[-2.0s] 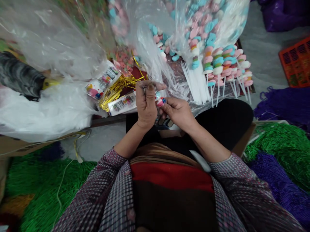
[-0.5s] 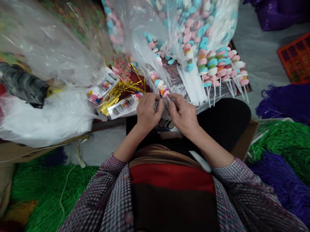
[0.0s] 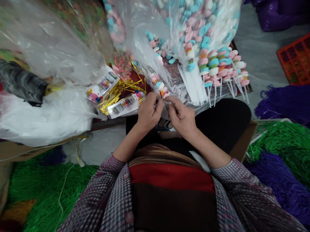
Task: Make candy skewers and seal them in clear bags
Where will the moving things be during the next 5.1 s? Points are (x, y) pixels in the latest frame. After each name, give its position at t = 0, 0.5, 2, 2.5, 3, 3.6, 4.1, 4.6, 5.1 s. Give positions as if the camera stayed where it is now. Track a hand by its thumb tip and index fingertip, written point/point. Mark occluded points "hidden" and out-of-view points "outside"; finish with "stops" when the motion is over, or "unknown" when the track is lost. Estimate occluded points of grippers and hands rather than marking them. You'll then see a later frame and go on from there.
candy skewer in printed clear bag: (157, 84) (157, 89) (147, 90) (152, 93) (149, 91) (155, 64) (155, 70) (156, 72) (154, 79)
left hand: (161, 99)/(161, 103) (164, 105)/(164, 109) (134, 70)/(149, 75) (146, 78)/(154, 82) (138, 75)/(144, 81) (170, 90)/(161, 82) (162, 90)/(160, 94) (166, 93)/(159, 91) (163, 90)/(159, 89)
right hand: (169, 106)/(163, 97) (166, 108)/(158, 99) (172, 105)/(168, 102) (165, 102)/(159, 98) (174, 97)/(164, 94) (174, 95)/(168, 100) (169, 100)/(162, 104) (172, 93)/(165, 98) (171, 101)/(167, 94)

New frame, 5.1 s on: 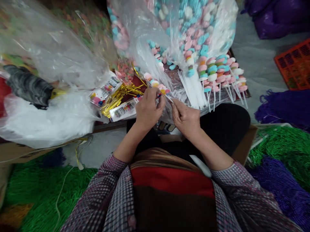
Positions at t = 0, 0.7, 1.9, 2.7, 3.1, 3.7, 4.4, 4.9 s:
candy skewer in printed clear bag: (155, 84) (153, 85) (153, 78) (148, 79) (146, 80) (182, 99) (174, 88) (110, 80)
left hand: (163, 95)/(160, 94) (162, 95)/(158, 92) (167, 97)/(163, 100) (155, 84)/(164, 85) (165, 87)/(174, 86) (192, 120)/(182, 127) (167, 101)/(167, 114) (113, 89)/(125, 101)
right hand: (171, 105)/(168, 99) (170, 106)/(165, 99) (173, 100)/(166, 106) (168, 106)/(162, 109) (163, 106)/(162, 115) (191, 95)/(166, 90) (159, 94)/(164, 87) (134, 86)/(135, 87)

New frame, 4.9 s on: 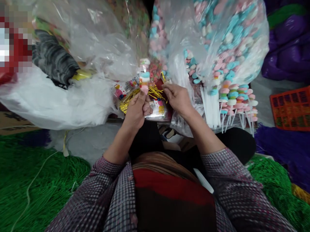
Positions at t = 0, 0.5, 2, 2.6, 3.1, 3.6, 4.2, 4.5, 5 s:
candy skewer in printed clear bag: (144, 77) (145, 79) (165, 78) (168, 80) (174, 85) (174, 85) (186, 91) (181, 85) (183, 86)
gold twist tie: hidden (163, 91) (161, 98) (167, 101) (166, 101) (168, 102) (175, 110) (172, 103) (174, 102)
left hand: (145, 87)/(149, 101) (145, 92)/(148, 98) (159, 94)/(158, 101) (163, 95)/(163, 100) (166, 102)/(164, 107) unknown
right hand: (161, 88)/(159, 90) (166, 89)/(164, 91) (161, 98)/(160, 99) (168, 99)/(168, 103) (168, 104)/(163, 102) (171, 103)/(169, 105) (176, 107)/(173, 107) (173, 100)/(173, 106) (175, 102)/(172, 105)

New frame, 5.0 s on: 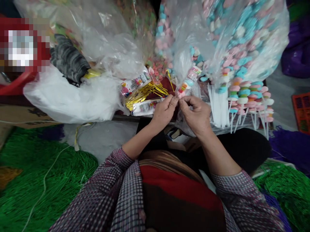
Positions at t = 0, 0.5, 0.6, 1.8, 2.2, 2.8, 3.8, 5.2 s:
candy skewer in printed clear bag: (188, 82) (188, 104) (194, 99) (211, 137) outside hidden hidden hidden
printed clear candy bag: hidden hidden hidden hidden hidden hidden (160, 105) (168, 102)
left hand: (178, 95)/(175, 107) (173, 83)/(196, 107) (177, 87)/(197, 115) (212, 134)/(213, 129) (183, 113)/(189, 107) (160, 99)/(158, 92) (159, 98)/(154, 96) (171, 102)/(168, 103)
right hand: (180, 99)/(177, 103) (194, 99)/(190, 102) (200, 95)/(194, 99) (212, 118)/(204, 119) outside (303, 183)/(298, 185) (200, 100)/(196, 98) (183, 94)/(183, 106)

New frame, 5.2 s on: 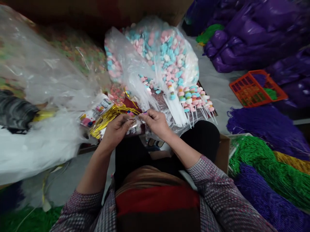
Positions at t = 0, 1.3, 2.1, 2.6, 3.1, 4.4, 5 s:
printed clear candy bag: (133, 120) (132, 117) (135, 119) (134, 120) (136, 121) (133, 118) (141, 124)
pastel candy skewer: (171, 91) (175, 91) (172, 100) (166, 90) (164, 89) (170, 93) (170, 119)
left hand: (132, 121)/(132, 122) (129, 113)/(130, 118) (131, 116)/(133, 120) (128, 117)/(131, 122) (129, 118)/(133, 122) (127, 116)/(130, 119) (138, 122)/(141, 124)
right hand: (138, 112)/(144, 121) (176, 100)/(175, 104) (180, 110)/(179, 109) (179, 91)/(177, 93) (177, 82)/(175, 84) (183, 93)/(181, 94) (184, 121)/(183, 120)

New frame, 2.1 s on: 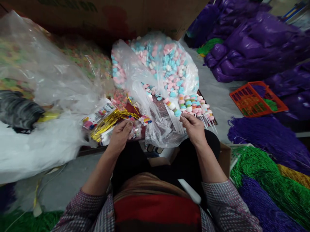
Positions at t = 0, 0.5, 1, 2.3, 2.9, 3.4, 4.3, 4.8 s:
printed clear candy bag: (136, 124) (135, 125) (137, 126) (134, 123) (142, 129) (143, 137) (144, 133) (146, 133)
pastel candy skewer: (172, 107) (167, 97) (165, 96) (171, 100) (170, 126) (172, 136) (169, 133) (167, 134)
left hand: (133, 122)/(134, 125) (129, 122)/(132, 127) (131, 123)/(134, 127) (129, 121)/(131, 124) (139, 127)/(142, 129) (142, 133)/(144, 135) (142, 133)/(146, 131) (143, 134)/(146, 132)
right hand: (180, 117)/(179, 116) (180, 99)/(178, 101) (178, 90)/(176, 92) (184, 101)/(181, 102) (183, 128)/(183, 128) (183, 133)/(183, 132) (184, 132)/(184, 134) (181, 136)/(184, 141)

